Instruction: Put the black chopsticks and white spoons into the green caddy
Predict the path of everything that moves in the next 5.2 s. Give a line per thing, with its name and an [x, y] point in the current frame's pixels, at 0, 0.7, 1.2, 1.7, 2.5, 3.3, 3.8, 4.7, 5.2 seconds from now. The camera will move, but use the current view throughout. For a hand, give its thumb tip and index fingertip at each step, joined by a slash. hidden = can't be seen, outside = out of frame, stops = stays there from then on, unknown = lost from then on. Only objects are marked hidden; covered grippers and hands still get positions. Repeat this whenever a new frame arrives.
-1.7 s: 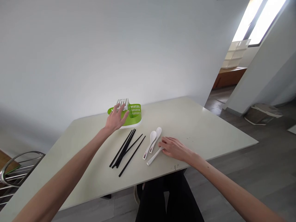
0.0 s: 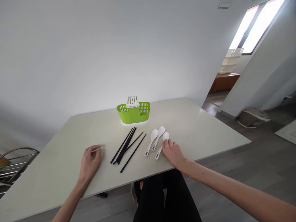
green utensil caddy: [134, 113] [134, 113] [134, 113] [134, 113] [134, 113] [137, 116] stops
pair of black chopsticks: [123, 145] [123, 145] [123, 145] [123, 144] [123, 146] [107, 146] [113, 127] [119, 134] [113, 114]
left hand: [101, 149]/[100, 147] [113, 149]/[112, 151] [124, 142]/[119, 145] [122, 144]/[120, 147] [124, 146]/[121, 151] [109, 144]/[104, 152] [114, 128]/[114, 138] [115, 123]/[109, 138] [106, 106]/[104, 119]
right hand: [168, 146]/[164, 147] [176, 140]/[175, 141] [176, 140]/[175, 142] [176, 141]/[175, 143] [156, 121]/[154, 120] [149, 124]/[145, 121] [123, 144]/[121, 145] [132, 151]/[126, 160] [144, 142]/[140, 139]

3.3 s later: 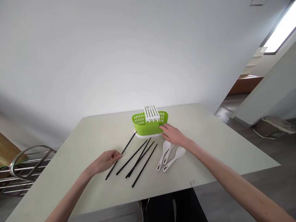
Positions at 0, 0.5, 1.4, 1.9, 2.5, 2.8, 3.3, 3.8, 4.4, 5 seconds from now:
pair of black chopsticks: [121, 155] [131, 141] [136, 148] [133, 128] [144, 112] stops
pair of black chopsticks: [135, 158] [135, 158] [135, 158] [135, 158] [135, 158] [135, 158] [135, 158] [138, 156] [129, 141] [125, 142]
left hand: [123, 154]/[118, 161] [133, 144]/[131, 153] [134, 138]/[127, 154] [126, 120]/[123, 133] [144, 106]/[143, 111] [142, 107]/[141, 110] [138, 147]/[135, 148] [138, 154]/[136, 155] [129, 145]/[127, 145] [131, 145]/[128, 145]
right hand: [163, 132]/[158, 128] [142, 161]/[138, 159] [151, 169]/[143, 176] [162, 159]/[156, 152] [188, 148]/[185, 145] [188, 149]/[185, 145] [188, 149]/[186, 146] [188, 149]/[186, 146] [189, 150]/[186, 146] [185, 153]/[183, 150]

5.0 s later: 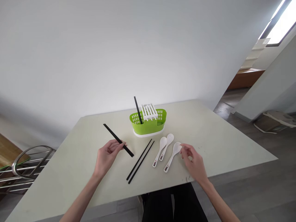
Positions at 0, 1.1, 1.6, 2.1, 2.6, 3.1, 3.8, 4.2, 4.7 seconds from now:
pair of black chopsticks: [118, 140] [133, 109] [137, 109] stops
pair of black chopsticks: [141, 161] [141, 161] [141, 161] [141, 161] [132, 149] [137, 148] [135, 148] [109, 105] [133, 109]
left hand: [124, 143]/[122, 143] [136, 108]/[133, 109] [140, 109]/[136, 110] [137, 140]/[134, 139] [126, 154]/[130, 155] [136, 145]/[137, 146] [134, 146]/[136, 147] [112, 106]/[112, 106] [135, 109]/[132, 109]
right hand: [180, 149]/[178, 146] [188, 146]/[185, 144] [187, 146]/[183, 145] [187, 147]/[185, 145] [189, 147]/[186, 145] [145, 164]/[139, 161] [150, 164]/[142, 171] [176, 152]/[171, 145] [191, 147]/[188, 145]

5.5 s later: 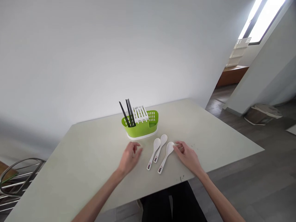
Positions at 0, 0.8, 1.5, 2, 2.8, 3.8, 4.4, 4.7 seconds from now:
white soup spoon: [166, 157] [114, 130] [121, 121] [122, 125] [122, 122] [124, 119] stops
white soup spoon: [154, 153] [154, 153] [154, 153] [154, 153] [154, 153] [121, 133] [121, 121] [123, 124]
left hand: [139, 146]/[138, 145] [117, 124]/[115, 133] [122, 117]/[119, 123] [120, 125]/[124, 125] [117, 124]/[121, 117] [128, 129]/[126, 128] [123, 119]/[121, 118] [124, 124]/[125, 124]
right hand: [175, 146]/[175, 145] [169, 142]/[166, 139] [176, 146]/[174, 146] stops

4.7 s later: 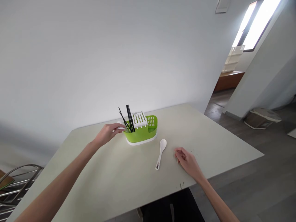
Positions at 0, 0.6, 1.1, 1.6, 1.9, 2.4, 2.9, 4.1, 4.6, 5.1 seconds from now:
green utensil caddy: [140, 129] [140, 129] [140, 129] [140, 129] [140, 129] [140, 129] [140, 129] [140, 131] [144, 129] [154, 124]
white soup spoon: [161, 153] [161, 153] [161, 153] [161, 153] [157, 157] [118, 124] [127, 128] [115, 133] stops
left hand: [124, 129]/[125, 129] [119, 130]/[125, 128] [139, 143]/[140, 139] [166, 149]/[164, 139] [161, 150]/[162, 149] [120, 120]/[116, 117] [128, 128]/[129, 127] [107, 157]/[106, 153] [106, 159]/[108, 157] [100, 162]/[102, 160]
right hand: [176, 152]/[174, 152] [176, 151]/[174, 153] [176, 151]/[174, 152] [177, 151]/[175, 151] [177, 151]/[175, 152] [177, 151]/[175, 152] [176, 151]/[174, 152] [153, 143]/[149, 130] [160, 141]/[153, 131] [167, 136]/[164, 126]

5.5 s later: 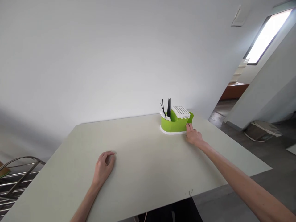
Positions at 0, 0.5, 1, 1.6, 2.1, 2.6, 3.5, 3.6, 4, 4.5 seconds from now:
right hand: [187, 135]/[185, 124] [180, 147]/[181, 136] [177, 149]/[176, 141] [177, 148]/[176, 141] [178, 148]/[176, 141] [178, 149]/[176, 142] [178, 149]/[176, 142] [178, 149]/[176, 142] [179, 149]/[177, 141] [184, 133]/[185, 122]

